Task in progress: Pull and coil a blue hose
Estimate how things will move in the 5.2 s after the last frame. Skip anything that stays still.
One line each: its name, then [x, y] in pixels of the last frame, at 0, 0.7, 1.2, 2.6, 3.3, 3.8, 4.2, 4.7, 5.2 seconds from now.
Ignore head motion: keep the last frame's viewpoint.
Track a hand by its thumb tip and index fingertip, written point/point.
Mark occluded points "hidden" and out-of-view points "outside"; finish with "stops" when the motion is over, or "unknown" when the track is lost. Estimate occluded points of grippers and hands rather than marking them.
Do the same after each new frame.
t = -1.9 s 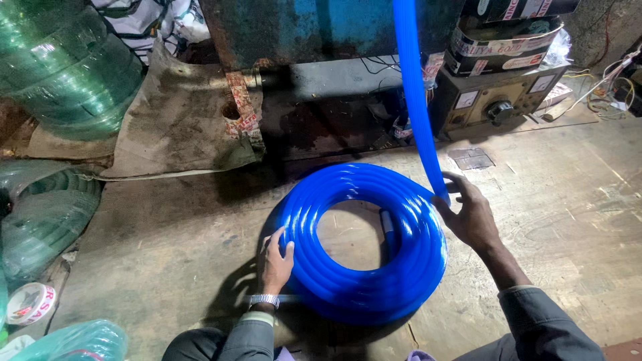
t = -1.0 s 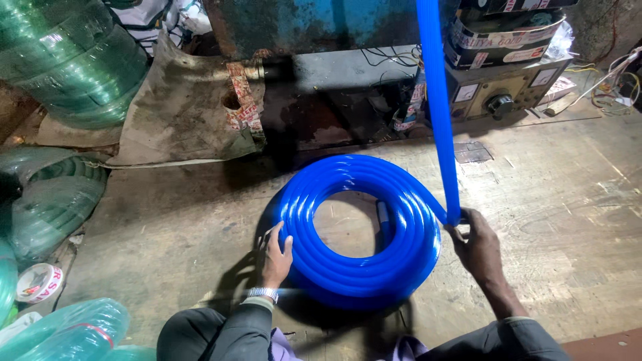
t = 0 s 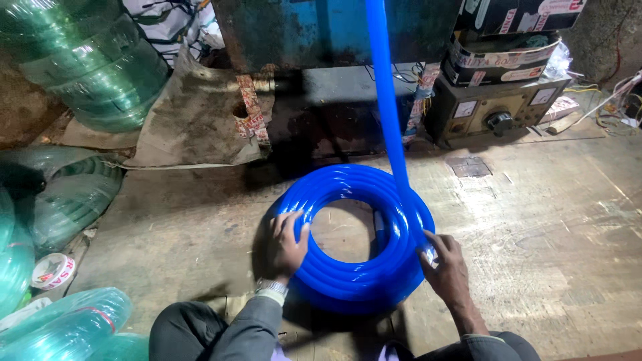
left hand: [306, 224]/[302, 212] [392, 177]/[375, 167] [372, 213]/[364, 219] [364, 259]/[380, 262] [354, 266]/[357, 252] [348, 275]/[365, 283] [337, 285]/[357, 295] [331, 292]/[344, 300] [328, 279]/[332, 282]
right hand: [416, 253]/[423, 230] [409, 260]/[410, 240] [425, 264]/[423, 238] [438, 244]/[449, 232] [421, 251]/[436, 240] [424, 255]/[435, 239] [421, 258]/[435, 241] [418, 262]/[434, 246] [408, 286]/[422, 264]

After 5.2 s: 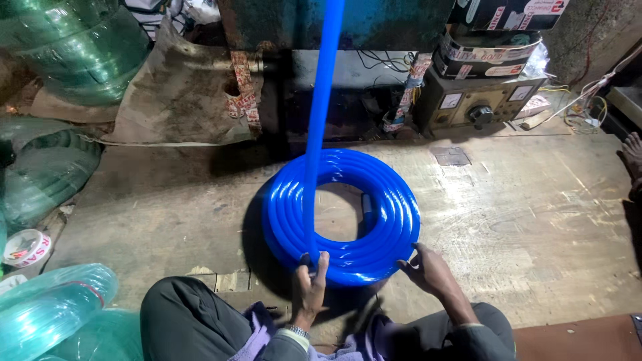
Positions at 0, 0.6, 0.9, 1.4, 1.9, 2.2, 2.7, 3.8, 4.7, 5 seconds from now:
left hand: [323, 255]/[326, 258] [318, 264]/[317, 258] [310, 261]/[309, 259] [288, 220]/[274, 219] [268, 220]/[269, 214] [265, 217]/[262, 224] [267, 219]/[259, 232] [266, 217]/[251, 213] [265, 204]/[255, 198] [264, 205]/[255, 197]
right hand: [395, 262]/[408, 243] [390, 260]/[412, 252] [393, 260]/[411, 251] [391, 262]/[412, 252] [372, 276]/[374, 263] [353, 289]/[357, 276] [363, 292]/[356, 278] [334, 293]/[336, 288] [327, 288]/[319, 280] [301, 281]/[297, 263]

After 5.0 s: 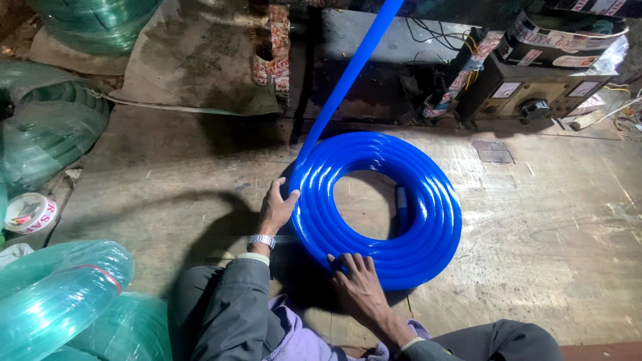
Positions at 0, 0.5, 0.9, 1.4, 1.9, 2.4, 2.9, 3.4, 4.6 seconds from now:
left hand: [297, 190]/[284, 179] [296, 191]/[284, 178] [295, 188]/[285, 174] [294, 182]/[296, 169] [295, 178]/[297, 169] [296, 178]/[298, 168] [283, 168]/[294, 156] [298, 168]/[305, 159] [295, 170]/[302, 160]
right hand: [334, 278]/[331, 258] [331, 270]/[326, 252] [326, 267]/[323, 256] [318, 262]/[314, 244] [319, 262]/[314, 244] [319, 261]/[314, 243] [347, 223]/[344, 202] [391, 75]/[408, 55] [449, 72]/[458, 62]

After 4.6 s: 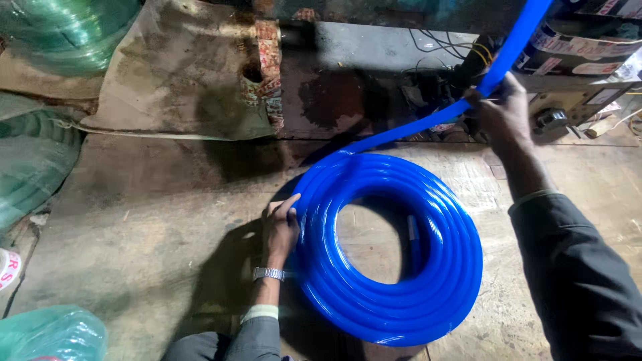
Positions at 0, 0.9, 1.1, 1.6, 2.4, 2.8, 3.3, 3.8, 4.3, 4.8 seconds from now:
blue hose: [385, 183] [389, 183] [388, 183] [390, 183] [392, 181] [392, 182] [387, 183] [397, 183] [408, 187] [409, 187]
left hand: [291, 208]/[299, 195] [294, 210]/[300, 194] [294, 209]/[300, 193] [295, 211]/[300, 194] [296, 208]/[300, 193] [296, 209]/[301, 194] [276, 203]/[284, 187] [285, 204]/[291, 190] [327, 216]/[330, 212] [340, 238]/[327, 217]
right hand: [467, 95]/[478, 84] [449, 121]/[459, 110] [457, 123]/[469, 110] [450, 133]/[458, 122] [458, 149]/[465, 135] [452, 154]/[462, 139] [458, 162]/[466, 152] [492, 136]/[509, 125] [500, 164]/[510, 150] [526, 168]/[543, 156]

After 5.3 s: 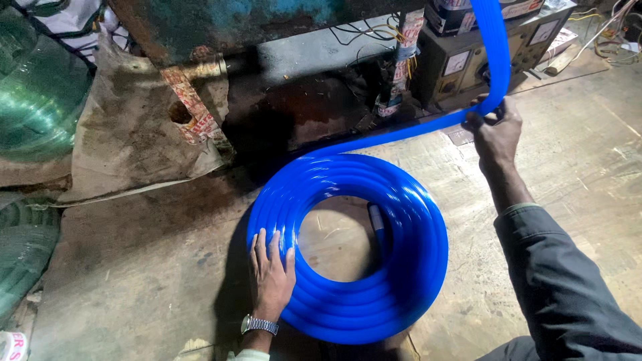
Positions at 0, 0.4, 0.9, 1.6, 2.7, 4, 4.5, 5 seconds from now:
blue hose: [349, 182] [347, 182] [348, 183] [345, 186] [337, 192] [358, 208] [356, 210] [353, 206]
left hand: [292, 250]/[277, 232] [291, 251]/[276, 232] [290, 251]/[277, 232] [289, 256]/[274, 235] [303, 277]/[278, 255] [363, 180]/[336, 143] [358, 235]/[356, 216] [352, 287]/[358, 258]
right hand: [467, 117]/[477, 101] [456, 145]/[458, 128] [448, 166]/[456, 156] [430, 215]/[434, 201] [443, 250]/[445, 227] [425, 266]/[423, 246] [428, 268]/[422, 244] [438, 244]/[437, 230]

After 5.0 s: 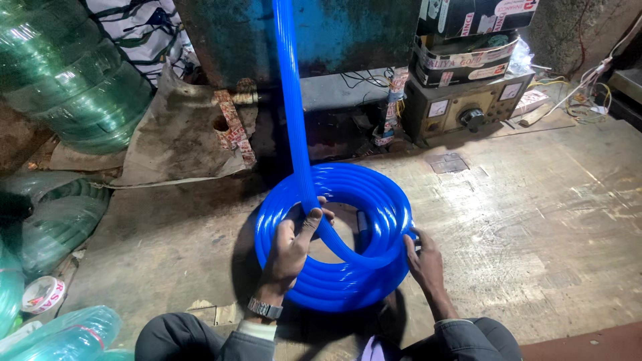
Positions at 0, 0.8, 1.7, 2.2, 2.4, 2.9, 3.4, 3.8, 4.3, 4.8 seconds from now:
left hand: [319, 209]/[328, 203] [325, 231]/[332, 224] [313, 243]/[321, 240] [309, 252]/[315, 246] [307, 253]/[315, 248] [306, 262]/[312, 258] [302, 270]/[307, 262] [299, 273]/[304, 275] [298, 274]/[301, 278] [292, 270]/[296, 273]
right hand: [403, 236]/[405, 227] [414, 231]/[422, 222] [405, 239]/[418, 228] [406, 240]/[417, 228] [407, 241]/[418, 228] [408, 242]/[417, 229] [408, 242]/[417, 229] [405, 241]/[417, 229] [368, 283]/[365, 267] [348, 310]/[332, 291]

